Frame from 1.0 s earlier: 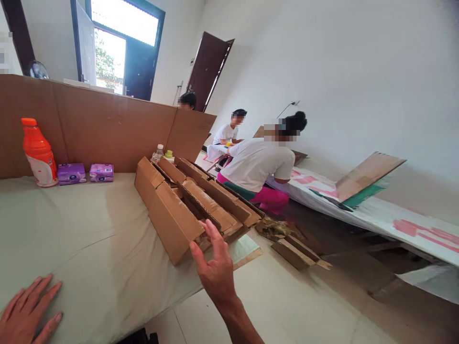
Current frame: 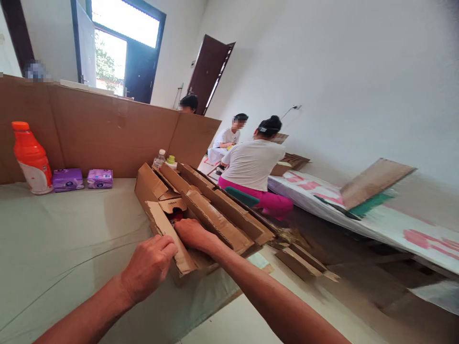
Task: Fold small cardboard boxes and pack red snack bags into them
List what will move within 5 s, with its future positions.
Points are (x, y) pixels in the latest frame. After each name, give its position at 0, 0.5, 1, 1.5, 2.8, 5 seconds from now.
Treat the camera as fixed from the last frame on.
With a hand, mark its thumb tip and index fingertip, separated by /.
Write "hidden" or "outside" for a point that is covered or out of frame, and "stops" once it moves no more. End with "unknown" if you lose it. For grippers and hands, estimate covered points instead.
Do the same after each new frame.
small cardboard box: (176, 239) (185, 236) stops
small cardboard box: (219, 222) hidden hidden hidden hidden (222, 207)
red snack bag: (176, 217) (152, 195) (78, 170) (78, 164) stops
red snack bag: hidden hidden hidden hidden (149, 169) (67, 185)
left hand: (164, 251)/(174, 260) (117, 251)/(127, 233) (71, 244)/(76, 238) (72, 236)/(74, 232) (69, 243)/(75, 237) unknown
right hand: (175, 231)/(179, 232) (163, 192)/(169, 207) (84, 162)/(88, 161) (175, 176)/(169, 180) (155, 172)/(159, 174) (228, 197)/(224, 202)

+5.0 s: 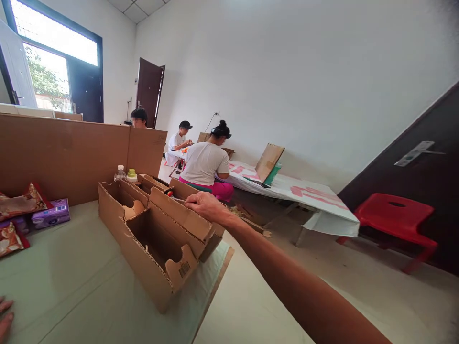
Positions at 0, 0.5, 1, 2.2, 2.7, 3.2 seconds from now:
small cardboard box: (183, 220) (185, 224) (192, 231) stops
red rice cracker bag: hidden hidden (184, 197) (43, 235) stops
right hand: (186, 208)/(184, 213) (181, 215)/(186, 216) (195, 181)/(190, 183) (143, 180)/(144, 178) (139, 198)/(141, 196) (139, 183)/(141, 178)

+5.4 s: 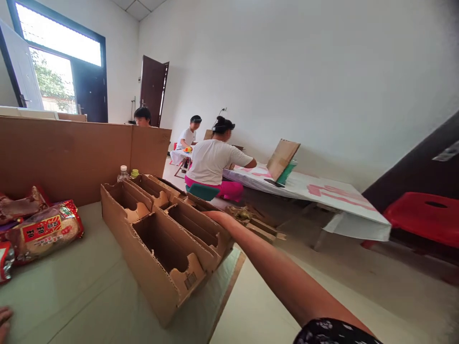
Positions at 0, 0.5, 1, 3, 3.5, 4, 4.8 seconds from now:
red snack bag: hidden hidden (89, 199) (7, 225) stops
purple tissue pack: hidden hidden hidden hidden (159, 187) (68, 199) (2, 296)

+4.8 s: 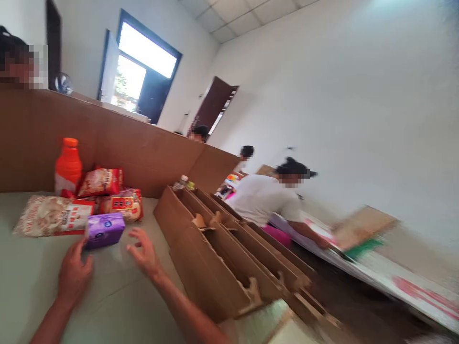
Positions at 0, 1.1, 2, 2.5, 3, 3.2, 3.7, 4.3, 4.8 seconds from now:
small cardboard box: (215, 272) (215, 272) hidden hidden (89, 338) outside (96, 333) (96, 325) (104, 321)
purple tissue pack: (105, 230) (105, 230) (105, 230) (105, 236) (139, 245) (113, 292) (79, 317) (92, 312) (92, 312)
right hand: (129, 249)/(127, 236) outside (145, 270)/(139, 260) (113, 242)/(108, 219) (139, 259)/(139, 221) (118, 308)/(116, 253) (94, 328)/(84, 294) (146, 290)/(137, 270) (153, 272)/(142, 243)

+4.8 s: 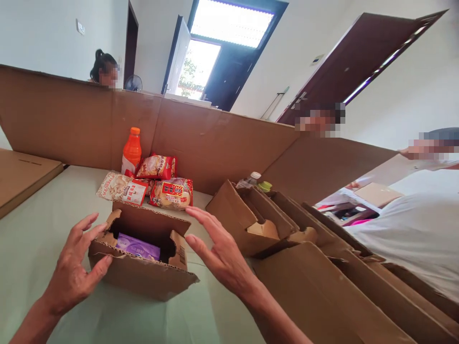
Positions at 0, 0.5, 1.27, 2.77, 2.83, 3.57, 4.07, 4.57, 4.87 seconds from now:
small cardboard box: (142, 253) (138, 252) (146, 257) (45, 150) stops
small cardboard box: (240, 220) (240, 220) (240, 220) (240, 220) (240, 220) (245, 213) (156, 251) (155, 253) (148, 249)
left hand: (105, 249)/(107, 225) (109, 241)/(113, 220) (118, 282)/(132, 249) (57, 184)/(46, 168) unknown
right hand: (186, 237)/(181, 214) (172, 271)/(165, 244) (179, 276)/(168, 245) (116, 259)/(114, 248) (114, 257)/(113, 245) (245, 212)/(243, 207) (209, 280)/(191, 283) (214, 304)/(200, 274) (208, 226)/(201, 229)

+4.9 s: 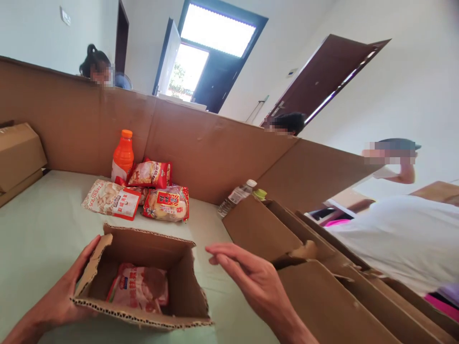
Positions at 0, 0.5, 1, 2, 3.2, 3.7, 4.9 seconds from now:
small cardboard box: (142, 279) (149, 275) (143, 280) (140, 280) (144, 290) (138, 281) (140, 284)
red snack bag: (150, 174) (145, 175) (206, 207) (141, 282) (143, 282) (132, 289) (140, 292)
left hand: (100, 303)/(95, 237) (105, 267)/(104, 236) (102, 308)/(98, 239) (102, 314)/(98, 243) (103, 312)/(96, 242) (104, 314)/(98, 241) (95, 310)/(98, 263)
right hand: (217, 257)/(207, 257) (156, 170)/(160, 176) (250, 208)/(247, 199) (165, 278)/(169, 273) (169, 324)/(178, 288) (159, 280)/(152, 277) (200, 327)/(188, 284)

